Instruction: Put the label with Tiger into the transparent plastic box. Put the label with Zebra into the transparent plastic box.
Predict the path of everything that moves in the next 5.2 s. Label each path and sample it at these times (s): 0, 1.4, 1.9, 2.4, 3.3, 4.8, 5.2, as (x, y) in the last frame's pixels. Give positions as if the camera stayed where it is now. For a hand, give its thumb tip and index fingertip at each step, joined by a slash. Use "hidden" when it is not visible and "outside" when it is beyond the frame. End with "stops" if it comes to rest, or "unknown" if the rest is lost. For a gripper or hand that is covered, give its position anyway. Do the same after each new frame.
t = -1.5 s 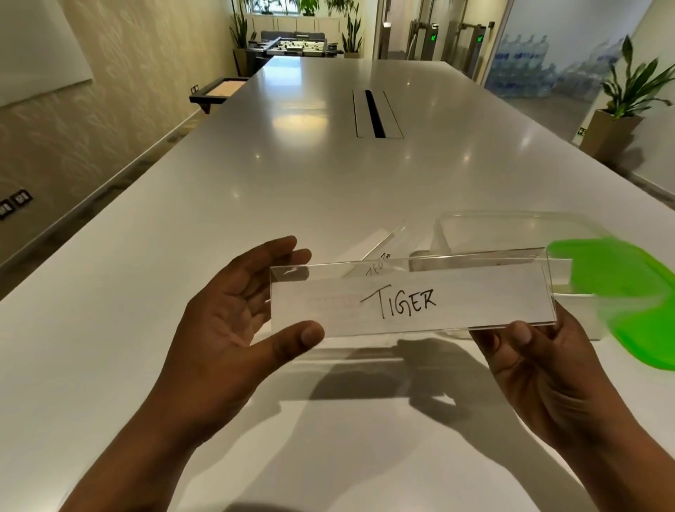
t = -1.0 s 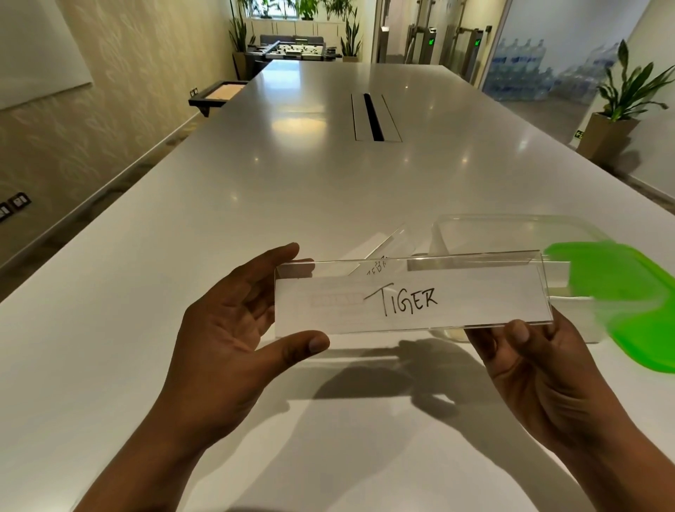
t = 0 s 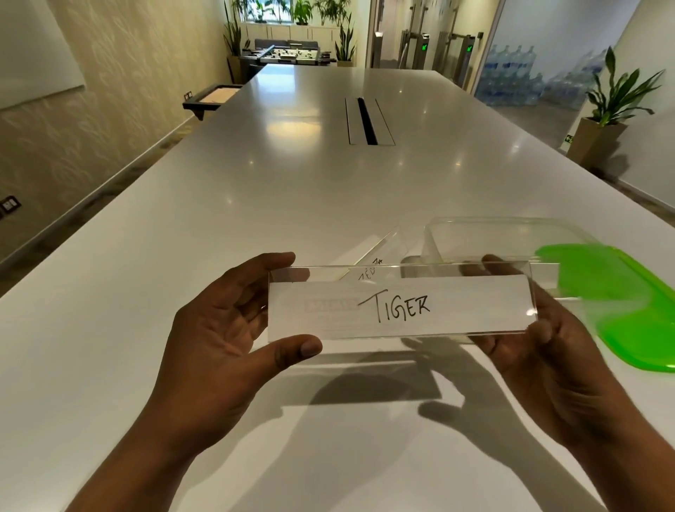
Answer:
Tiger label in clear holder: (401, 302) (468, 334) (514, 253) (536, 251) (515, 299) (525, 309) (525, 309)
left hand: (319, 348)/(292, 260) (377, 397)/(335, 270) (341, 379)/(305, 320) (339, 386)/(311, 338) (338, 384)/(313, 333) (343, 380)/(312, 350) (338, 378)/(313, 330)
right hand: (535, 324)/(478, 265) (481, 330)/(461, 289) (531, 261)/(513, 225) (544, 257)/(538, 233) (515, 295)/(505, 277) (387, 369)/(385, 333) (376, 387)/(374, 339)

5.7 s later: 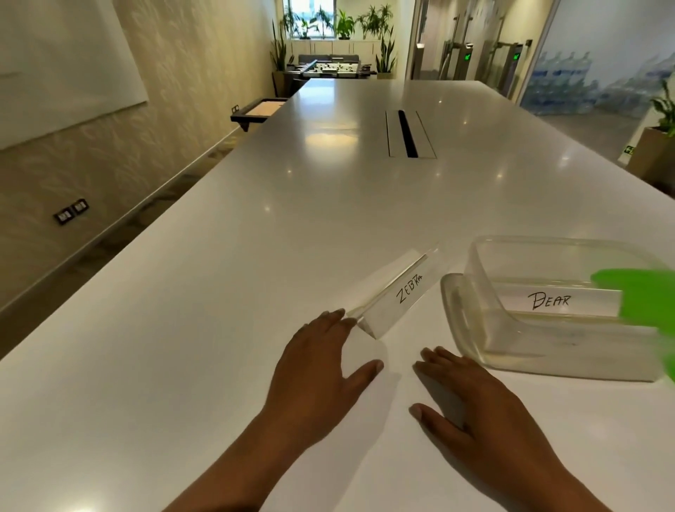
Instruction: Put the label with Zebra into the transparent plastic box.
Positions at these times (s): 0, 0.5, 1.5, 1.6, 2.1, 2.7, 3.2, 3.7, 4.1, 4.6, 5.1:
Zebra label in clear holder: (403, 290) (406, 287) (355, 307) (352, 319) (370, 356) (419, 349) (450, 309) (448, 307) (448, 308) (504, 335) (546, 367)
left hand: (381, 361)/(358, 308) (397, 305)/(377, 271) (316, 319)/(319, 295) (308, 329)/(314, 304) (297, 363)/(315, 325) (342, 340)/(354, 303) (369, 350)/(352, 269) (366, 348)/(352, 265) (366, 349)/(352, 264) (416, 370)/(406, 272) (486, 401)/(484, 306)
right hand: (412, 411)/(409, 362) (411, 415)/(411, 360) (412, 412)/(411, 357) (413, 414)/(414, 357) (446, 411)/(448, 323) (511, 363)/(514, 319) (555, 329)/(555, 281) (552, 327)/(552, 277) (562, 314)/(535, 278) (606, 272)/(583, 228) (548, 364)/(525, 314)

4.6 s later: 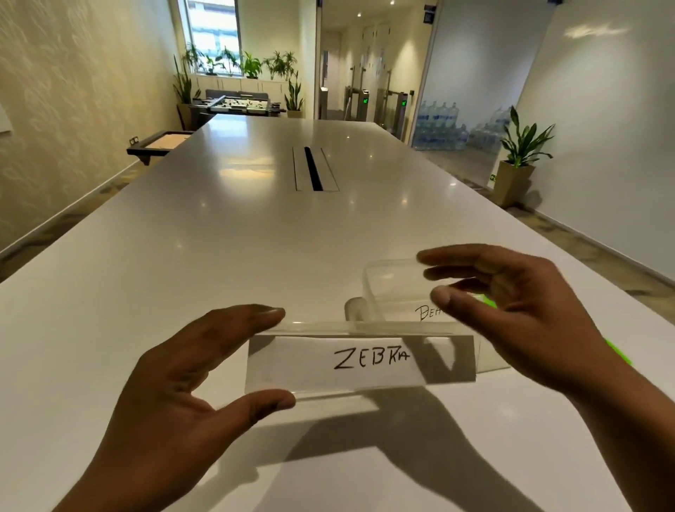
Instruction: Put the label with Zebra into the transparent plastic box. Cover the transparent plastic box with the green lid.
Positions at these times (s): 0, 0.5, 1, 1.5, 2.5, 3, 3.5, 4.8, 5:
Zebra label in clear holder: (364, 357) (403, 378) (441, 287) (448, 294) (434, 309) stops
green plastic lid: (614, 349) (614, 349) (614, 349) (614, 349) (614, 349) (614, 349) (614, 349) (614, 349) (656, 296)
left hand: (291, 406)/(277, 311) (354, 421)/(347, 333) (313, 411)/(295, 334) (287, 416)/(274, 358) (290, 421)/(276, 363) (304, 418)/(282, 357) (390, 430)/(343, 363) (349, 356)/(344, 328) (359, 356)/(348, 331)
right hand: (433, 291)/(421, 255) (407, 374)/(388, 333) (450, 294)/(433, 262) (450, 290)/(434, 270) (425, 297)/(419, 280) (466, 361)/(455, 353) (445, 459)/(418, 405) (561, 354)/(565, 348) (549, 387)/(557, 374)

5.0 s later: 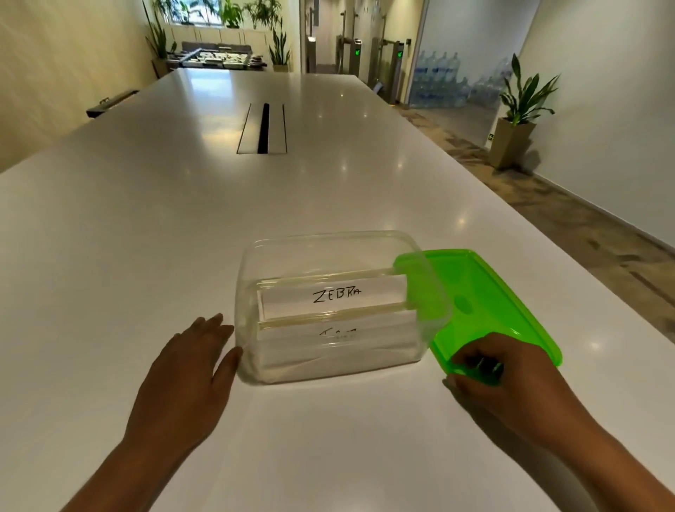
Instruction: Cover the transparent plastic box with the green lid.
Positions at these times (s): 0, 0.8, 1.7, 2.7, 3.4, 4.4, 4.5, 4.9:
green plastic lid: (478, 309) (460, 253) (260, 126) (325, 279) (327, 285) (326, 285) (319, 285) (306, 289)
left hand: (233, 353)/(230, 323) (211, 336)/(218, 309) (149, 195)/(166, 170) (247, 249)/(240, 248) (248, 256)/(238, 257) (242, 248)/(246, 280) (243, 265)/(245, 291) (248, 304)/(251, 298)
right hand: (450, 387)/(459, 372) (490, 302)/(493, 297) (551, 113)/(553, 88) (414, 244)/(419, 223) (410, 252)/(411, 235) (402, 239)/(404, 261) (411, 251)/(413, 274) (426, 286)/(418, 299)

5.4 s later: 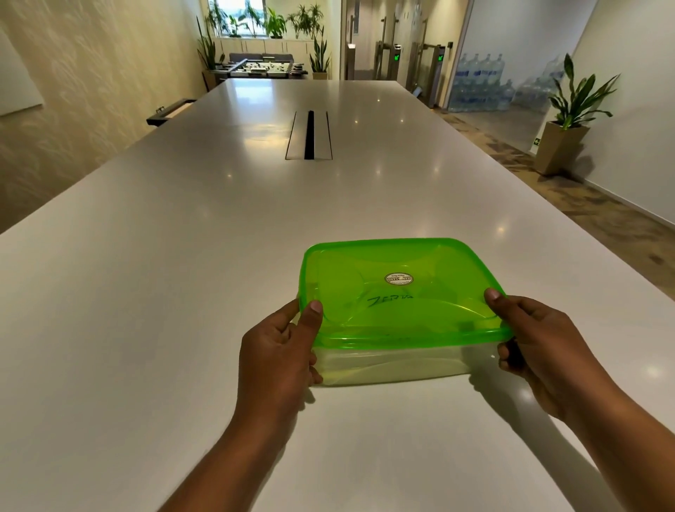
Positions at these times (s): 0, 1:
left hand: (313, 302)/(313, 295) (318, 283)/(311, 280)
right hand: (491, 292)/(479, 308) (478, 270)/(479, 299)

